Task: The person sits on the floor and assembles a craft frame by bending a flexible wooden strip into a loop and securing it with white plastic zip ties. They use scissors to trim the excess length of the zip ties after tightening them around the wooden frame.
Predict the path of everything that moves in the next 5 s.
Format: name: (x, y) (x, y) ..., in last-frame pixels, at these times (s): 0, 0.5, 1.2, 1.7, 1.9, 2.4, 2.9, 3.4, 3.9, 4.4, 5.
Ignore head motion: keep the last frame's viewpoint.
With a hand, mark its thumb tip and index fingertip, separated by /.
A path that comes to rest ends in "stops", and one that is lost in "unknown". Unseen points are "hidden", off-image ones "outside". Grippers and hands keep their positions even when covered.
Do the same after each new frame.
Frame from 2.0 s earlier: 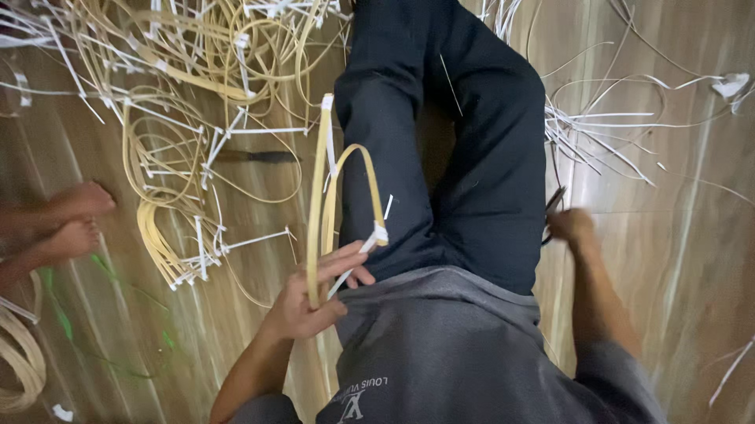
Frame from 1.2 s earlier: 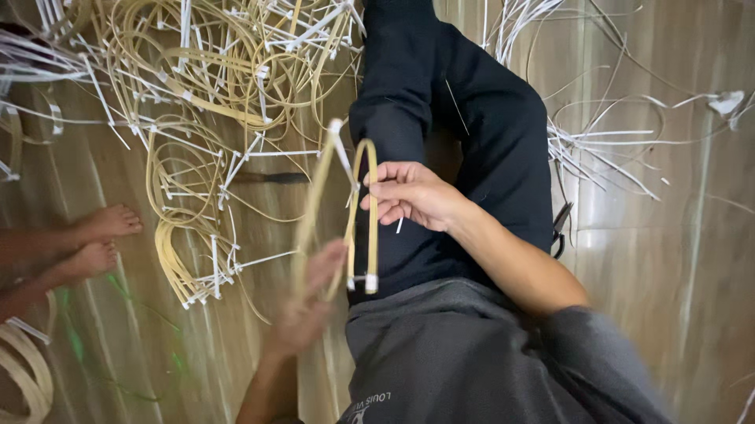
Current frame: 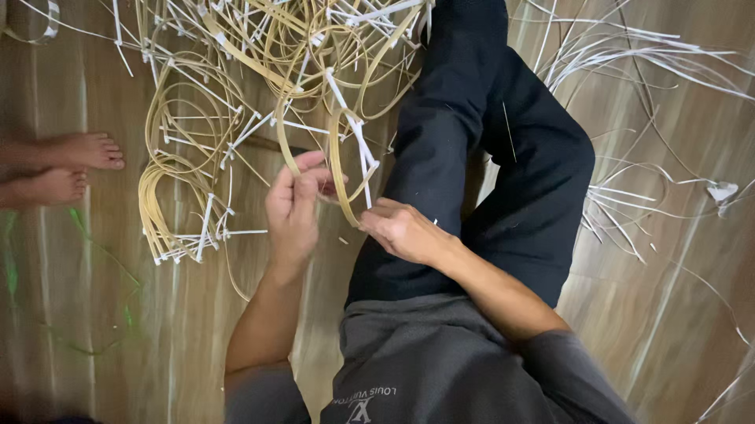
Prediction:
bent wooden strip loop with white tie: (347, 171) (327, 171) (388, 155) (401, 150) (404, 146) (393, 138) (377, 140) (373, 139) (392, 148) (389, 172) (383, 162)
large bent wooden strip loop with white tie: (307, 124) (258, 126) (244, 186) (274, 188) stops
bent wooden strip loop with white tie: (380, 57) (380, 57) (380, 57) (373, 54) (378, 52) (249, 38) (309, 153) (376, 126) (388, 143) (394, 160) (387, 147)
left hand: (308, 173)/(317, 154) (291, 177)/(288, 161) (283, 182)/(281, 178) (374, 95)/(354, 83) (370, 96)/(371, 98) (163, 55)/(173, 30) (348, 163)/(331, 116) (369, 179)/(378, 165) (379, 200)/(385, 201) (293, 109)/(293, 110) (362, 199)/(367, 191)
right hand: (363, 231)/(368, 227) (367, 223)/(358, 214) (378, 208)/(373, 200) (385, 202)/(381, 194) (387, 199)/(384, 189) (383, 198)/(379, 189) (377, 202)/(379, 200) (374, 207)/(366, 195) (386, 178)/(373, 168) (382, 187)/(376, 181) (376, 188)/(371, 180)

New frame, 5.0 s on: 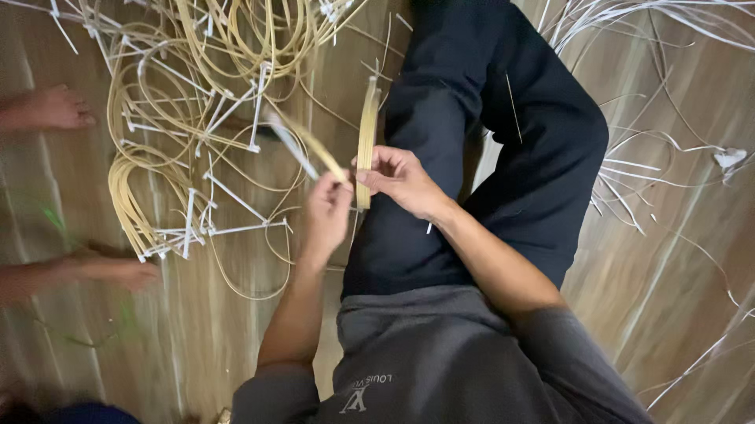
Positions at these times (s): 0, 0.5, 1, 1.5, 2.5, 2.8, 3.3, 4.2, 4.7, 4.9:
bent wooden strip loop with white tie: (367, 144) (363, 131) (317, 126) (282, 108) (351, 121) (348, 126) (337, 149) (337, 144) (330, 143) (324, 144)
bent wooden strip loop with white tie: (368, 135) (369, 122) (376, 84) (357, 86) (345, 121) (347, 128) (336, 154) (338, 147) (336, 146) (329, 146)
bent wooden strip loop with white tie: (307, 147) (344, 145) (301, 121) (254, 101) (342, 122) (342, 124) (323, 138) (332, 139) (326, 141) (318, 143)
left hand: (347, 184)/(351, 175) (360, 195)/(361, 188) (316, 173)/(319, 171) (282, 161)/(286, 151) (372, 179)/(377, 172) (343, 170)/(353, 176) (311, 166)/(320, 182) (318, 148)/(327, 164) (311, 156)/(318, 169) (307, 155)/(313, 167)
right hand: (360, 173)/(355, 164) (361, 180)/(356, 177) (356, 165)/(350, 152) (352, 160)/(349, 151) (362, 162)/(348, 156) (357, 166)/(348, 155) (366, 124)/(336, 96) (360, 123)/(338, 91) (352, 123)/(331, 97) (349, 128)/(326, 108)

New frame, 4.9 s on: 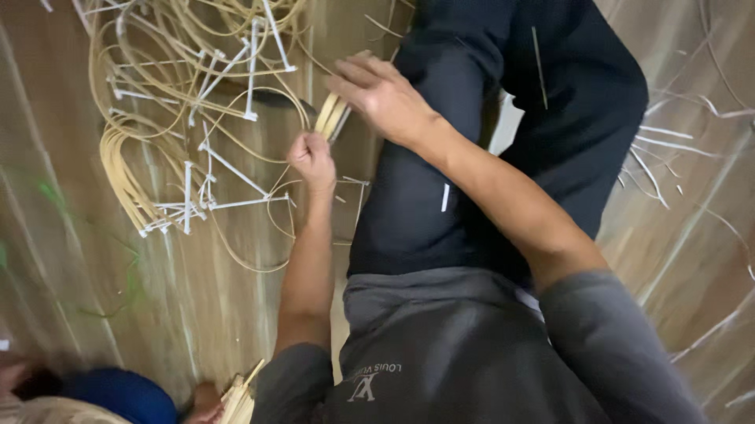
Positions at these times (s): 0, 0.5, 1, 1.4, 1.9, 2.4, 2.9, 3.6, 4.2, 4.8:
bent wooden strip loop with white tie: (333, 115) (342, 111) (342, 112) (342, 112) (361, 111) (362, 118) (362, 117) (245, 82) outside (319, 15)
bent wooden strip loop with white tie: (336, 117) (344, 112) (345, 113) (345, 113) (363, 112) (364, 119) (364, 118) (249, 84) outside (325, 19)
bent wooden strip loop with white tie: (327, 114) (337, 109) (338, 110) (338, 110) (357, 109) (358, 117) (359, 115) (240, 80) outside (313, 12)
left hand: (316, 128)/(322, 141) (325, 120)/(333, 132) (328, 123)/(335, 135) (329, 122)/(332, 136) (348, 132)/(353, 130) (351, 130)/(359, 132) (350, 125)/(356, 139) (135, 158)/(167, 172) (194, 111)/(211, 137) (209, 126)/(235, 150)
right hand: (359, 97)/(334, 74) (361, 96)/(345, 73) (362, 96)/(344, 71) (366, 96)/(347, 77) (376, 97)/(369, 95) (374, 101)/(373, 100) (375, 104)/(373, 106) (671, 93)/(665, 99) (550, 229)/(563, 242) (550, 233)/(540, 243)

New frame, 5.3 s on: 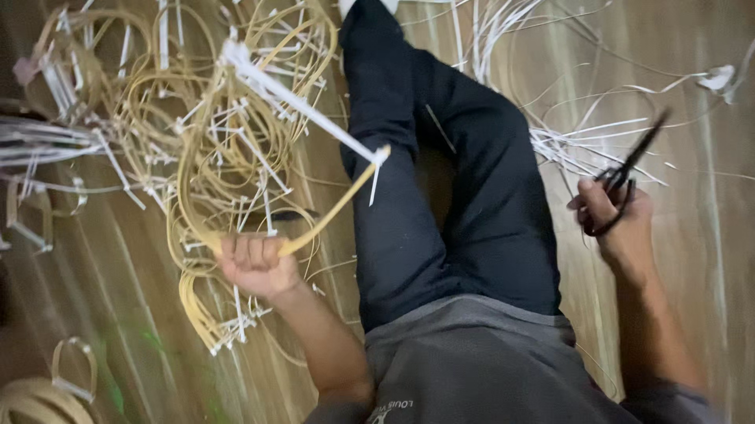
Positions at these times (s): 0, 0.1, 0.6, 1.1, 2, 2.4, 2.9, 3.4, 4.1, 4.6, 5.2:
black-handled scissors: (621, 179) (567, 202) (394, 260) (391, 234) (419, 216) (576, 166) (552, 256) (556, 263) stops
bent wooden strip loop with white tie: (271, 159) (261, 138) (229, 133) (237, 137) (222, 131) (293, 183) (384, 217) (396, 223) (383, 222) (391, 234) (391, 225)
bent wooden strip loop with white tie: (275, 159) (265, 138) (234, 133) (242, 137) (227, 131) (296, 185) (386, 221) (398, 226) (385, 224) (393, 237) (394, 228)
bent wooden strip loop with white tie: (267, 159) (256, 138) (224, 133) (231, 137) (216, 131) (291, 180) (381, 215) (393, 220) (382, 220) (390, 231) (389, 223)
left hand: (215, 245)/(228, 255) (207, 237)/(225, 253) (204, 238)/(220, 249) (212, 241)/(224, 251) (200, 239)/(217, 255) (179, 259)/(209, 279) (362, 241)/(361, 247) (378, 247)/(368, 258) (359, 234)/(361, 245) (373, 244)/(370, 259) (377, 248)/(374, 261)
right hand: (585, 187)/(580, 203) (542, 191)/(536, 214) (388, 248)/(375, 283) (389, 234)/(367, 271) (417, 206)/(414, 250) (573, 174)/(548, 214) (551, 246)/(555, 249) (523, 189)/(536, 151) (405, 237)/(387, 213) (418, 254)/(400, 226) (419, 250)/(400, 225)

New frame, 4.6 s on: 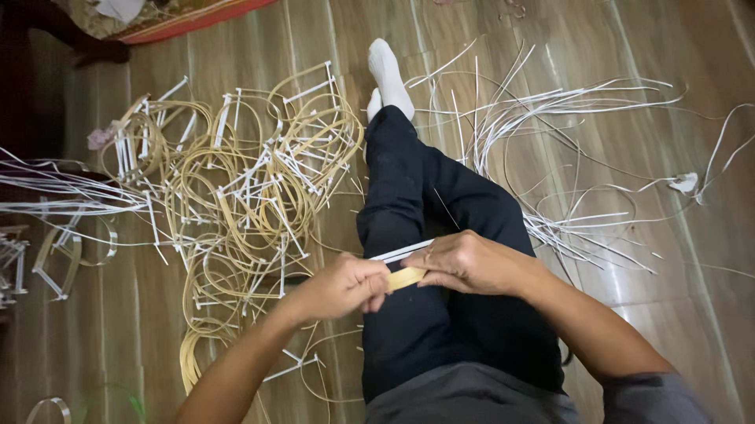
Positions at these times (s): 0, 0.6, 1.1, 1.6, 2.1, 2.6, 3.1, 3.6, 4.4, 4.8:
long white plastic strip: hidden hidden hidden hidden hidden hidden hidden (508, 153) (559, 139) (544, 183)
bent wooden strip loop with white tie: (401, 271) (402, 262) (404, 236) (399, 231) (401, 226) (397, 229) (397, 232) (395, 232) (391, 242) (395, 248)
bent wooden strip loop with white tie: (402, 273) (404, 264) (406, 239) (401, 233) (403, 228) (399, 232) (398, 234) (396, 234) (394, 244) (397, 250)
bent wooden strip loop with white tie: (400, 269) (400, 259) (402, 234) (398, 228) (400, 224) (395, 227) (395, 230) (393, 230) (389, 239) (393, 245)
left hand: (385, 280)/(381, 295) (389, 281)/(385, 294) (387, 267)/(378, 281) (381, 258)/(376, 272) (379, 253)/(378, 265) (377, 255)/(371, 269) (374, 261)/(370, 273) (375, 258)/(368, 274) (370, 258)/(370, 273) (374, 260)/(375, 273)
right hand: (424, 288)/(409, 263) (425, 282)/(409, 261) (434, 261)/(416, 225) (528, 184)/(529, 178) (505, 181)/(510, 184) (505, 178)/(513, 178) (473, 172)/(484, 165) (510, 151)/(506, 154) (567, 140)/(555, 112) (544, 181)/(529, 155)

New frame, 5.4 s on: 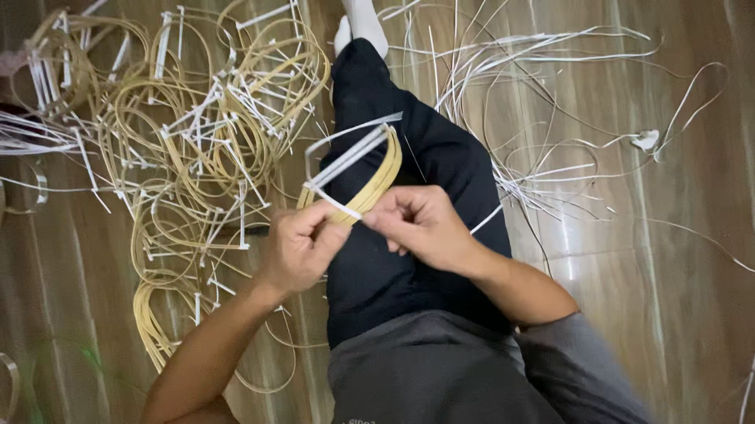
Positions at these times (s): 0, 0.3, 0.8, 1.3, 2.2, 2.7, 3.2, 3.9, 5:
long white plastic strip: (354, 214) (364, 223) (380, 204) (426, 185) (469, 229) (484, 234) (479, 236) (381, 223) (426, 186)
bent wooden strip loop with white tie: (357, 179) (326, 144) (261, 137) (341, 159) (385, 206) (395, 209) (394, 195) (430, 244) (379, 177)
bent wooden strip loop with white tie: (361, 181) (330, 147) (265, 139) (344, 161) (388, 209) (397, 211) (396, 197) (431, 247) (381, 180)
bent wooden strip loop with white tie: (354, 177) (322, 142) (257, 135) (339, 157) (383, 202) (393, 206) (393, 192) (429, 242) (377, 174)
left hand: (342, 219)/(342, 228) (300, 180)/(308, 197) (230, 150)/(245, 174) (314, 187)/(320, 196) (359, 222)/(360, 243) (360, 230)/(361, 250) (344, 213)/(352, 233) (378, 244)/(393, 249) (339, 188)/(346, 203)
right hand: (372, 222)/(376, 231) (393, 241)/(393, 241) (559, 260)/(558, 257) (521, 221)/(529, 190) (390, 240)/(390, 250) (390, 240)/(402, 258) (388, 231)/(388, 234) (366, 208)/(362, 200) (379, 230)/(369, 222)

